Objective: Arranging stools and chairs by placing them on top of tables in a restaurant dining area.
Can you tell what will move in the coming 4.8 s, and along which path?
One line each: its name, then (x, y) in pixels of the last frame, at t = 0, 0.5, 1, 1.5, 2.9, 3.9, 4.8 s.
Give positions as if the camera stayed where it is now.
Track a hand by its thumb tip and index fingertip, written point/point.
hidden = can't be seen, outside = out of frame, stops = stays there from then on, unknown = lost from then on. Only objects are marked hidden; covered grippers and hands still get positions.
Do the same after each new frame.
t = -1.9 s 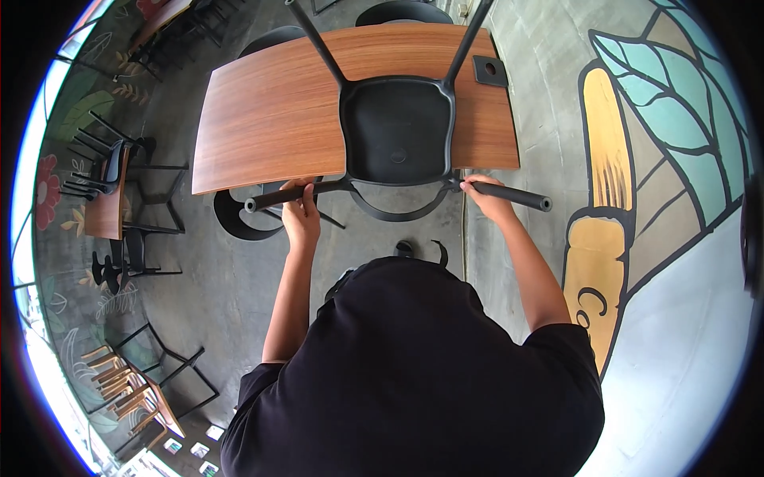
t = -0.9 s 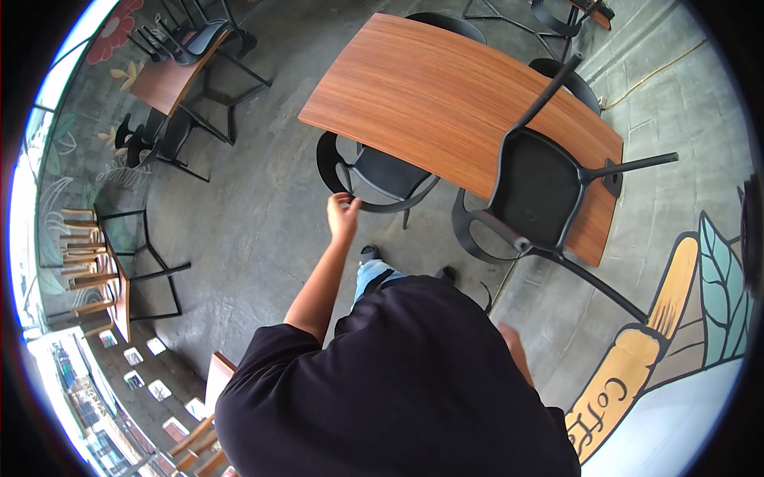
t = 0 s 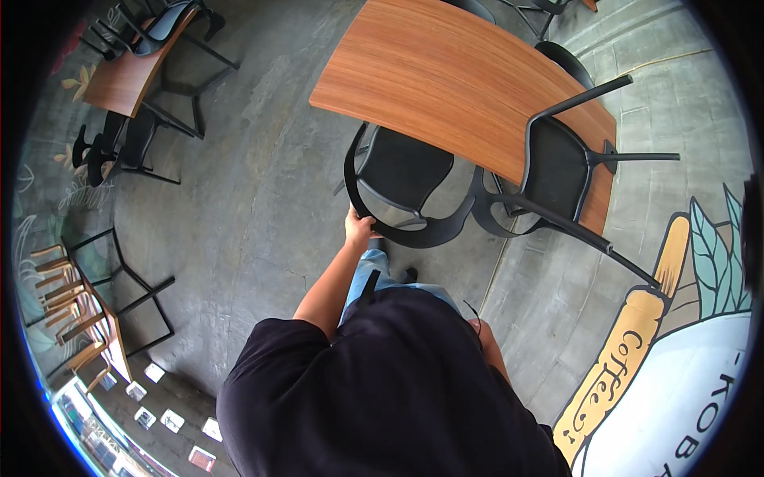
black plastic chair: (403, 171) (407, 204) (405, 263) (361, 271) (422, 174) (440, 124) (449, 106)
left hand: (373, 220)/(362, 197) (383, 262)/(371, 237) (418, 301)/(400, 277) (258, 334)/(272, 306) (325, 269)/(315, 252) (343, 147)/(337, 137) (351, 166)/(340, 145)
right hand: (465, 324)/(464, 328) (465, 316)/(464, 317) (394, 269)/(404, 267) (465, 301)/(458, 291) (567, 252)/(551, 288) (561, 214)/(545, 235) (476, 208)/(494, 211)

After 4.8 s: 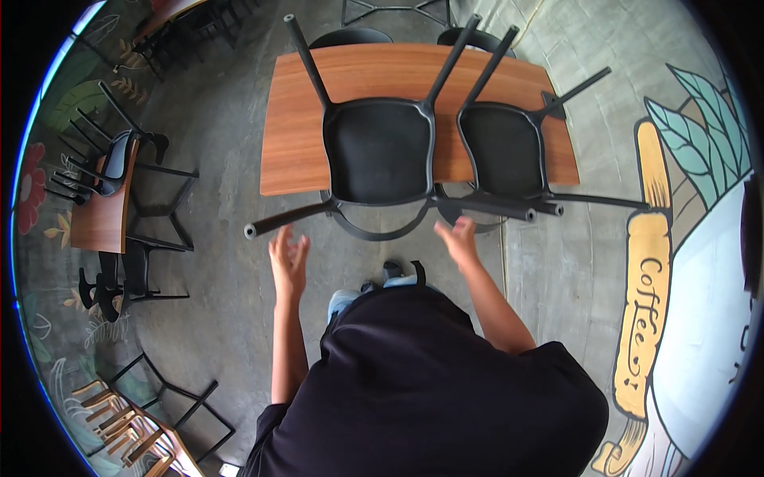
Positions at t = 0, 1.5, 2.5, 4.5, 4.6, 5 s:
left hand: (307, 242)/(292, 228) (161, 171)/(166, 172) (172, 63)/(174, 63) (291, 3)/(291, 4) (277, 13)/(273, 12) (289, 8)/(287, 12)
right hand: (435, 226)/(456, 219) (233, 147)/(238, 148) (224, 52)/(226, 56) (358, 56)/(357, 64) (366, 71)/(364, 79) (382, 82)/(376, 81)

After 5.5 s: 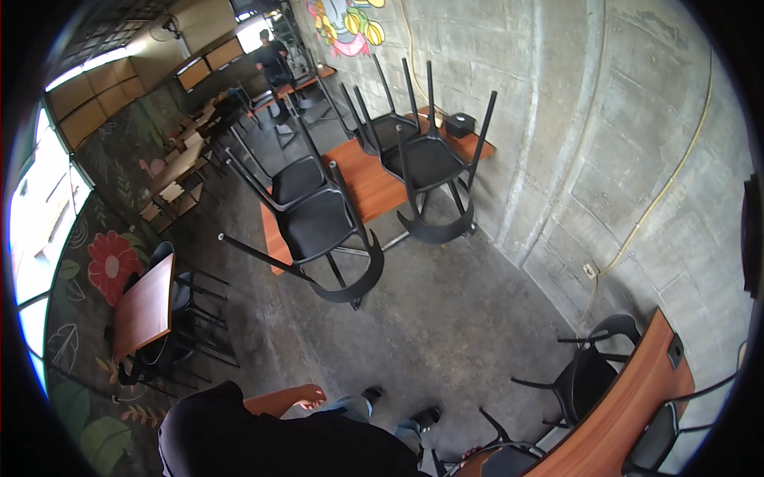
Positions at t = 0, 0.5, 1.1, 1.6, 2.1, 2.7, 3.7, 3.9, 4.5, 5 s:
black plastic chair: (507, 461) (485, 457) (440, 405) (424, 402) (451, 404) outside outside outside outside outside
left hand: (327, 397)/(326, 399) (314, 350)/(315, 352) (372, 329)/(371, 337) (410, 302)/(397, 314) (444, 400)/(429, 396) (505, 332)/(520, 289) (606, 432)/(601, 426) (601, 441)/(597, 433) (602, 445)/(600, 441) (603, 327)/(605, 309)
right hand: (500, 448)/(479, 444) (478, 434)/(455, 439) (396, 438)/(387, 445) outside (390, 429)/(445, 453) outside outside outside outside (426, 403)/(420, 400)

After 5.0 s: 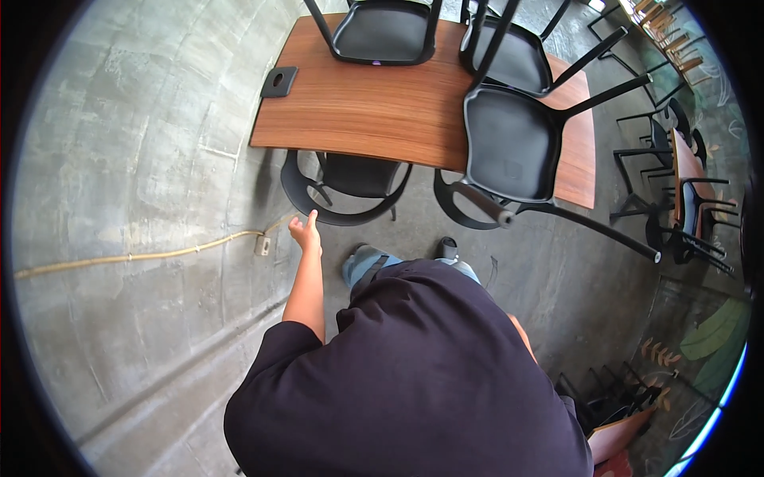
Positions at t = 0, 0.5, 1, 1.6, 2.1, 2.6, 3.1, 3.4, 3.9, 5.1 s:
black plastic chair: (358, 174) (350, 173) (356, 189) (370, 225) (395, 265) (423, 308) (404, 280) (378, 239) (324, 194) (357, 122)
left hand: (315, 210)/(294, 216) (309, 204)/(306, 195) (313, 243)/(310, 221) (345, 269)/(342, 246) (331, 264)/(334, 266) (307, 271)/(316, 284) (297, 355)/(299, 366) (270, 362)/(272, 372) (313, 232)/(308, 260) (244, 172)/(241, 165)
right hand: (497, 312)/(497, 316) (416, 330)/(418, 333) (391, 299)/(395, 304) (339, 243)/(348, 253) (414, 327)/(415, 329) (475, 401)/(476, 390) (486, 364)/(476, 351) (455, 332)/(436, 320) (381, 264)/(403, 234) (464, 177)/(451, 194)

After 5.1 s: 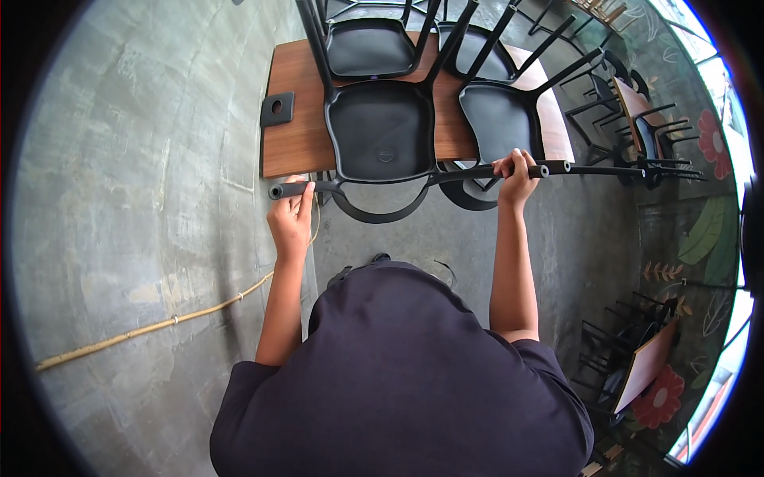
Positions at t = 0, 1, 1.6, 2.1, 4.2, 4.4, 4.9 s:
black plastic chair: hidden (415, 465) (415, 465) (415, 465) (467, 383) (471, 365) (478, 365)
left hand: (311, 185)/(304, 179) (391, 255)/(389, 245) (451, 287)/(447, 278) (492, 363)/(491, 355) (531, 306)/(523, 299) (542, 309)/(539, 303) (521, 341)/(528, 338)
right hand: (517, 150)/(510, 165) (455, 303)/(458, 304) (460, 359)/(458, 359) (481, 388)/(475, 387) (413, 434)/(410, 418) (382, 411)/(382, 396) (383, 332)/(383, 326)

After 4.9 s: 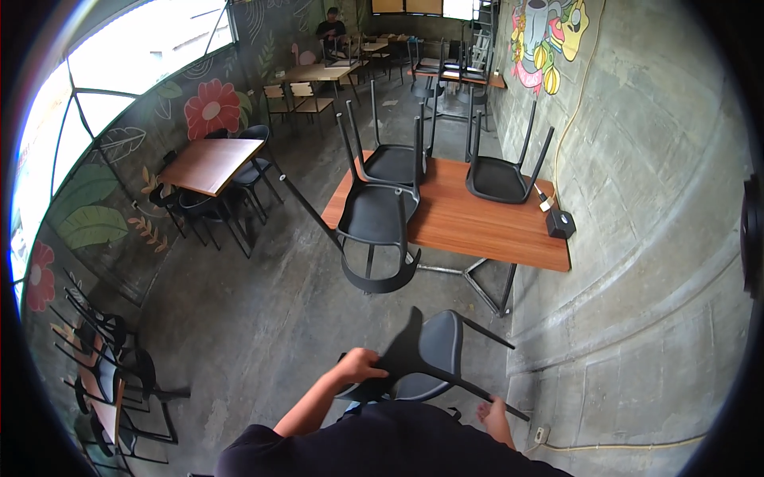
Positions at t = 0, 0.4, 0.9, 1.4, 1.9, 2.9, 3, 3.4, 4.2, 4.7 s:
black plastic chair: (430, 355) (414, 329) (428, 328) (470, 298) (481, 295) (469, 297) stops
black plastic chair: (377, 215) (377, 215) (377, 215) (377, 215) (377, 215) (378, 212) (378, 213) (369, 237) (357, 281) (349, 301)
left hand: (386, 374)/(372, 367) (440, 358)/(436, 352) (375, 310)/(381, 315) (340, 385)/(339, 390) (377, 351)/(378, 354) (418, 216)/(413, 220) (414, 215)/(408, 226) (368, 207)/(363, 225) (231, 227)/(227, 241) (245, 315)/(253, 322)
right hand: (490, 395)/(486, 398) (416, 361)/(418, 362) (451, 364)/(452, 363) (493, 348)/(494, 345) (502, 346)/(502, 345) (441, 378)/(439, 379) (416, 388)/(417, 390) (425, 371)/(425, 374) (405, 328)/(397, 341) (342, 305)/(346, 315)

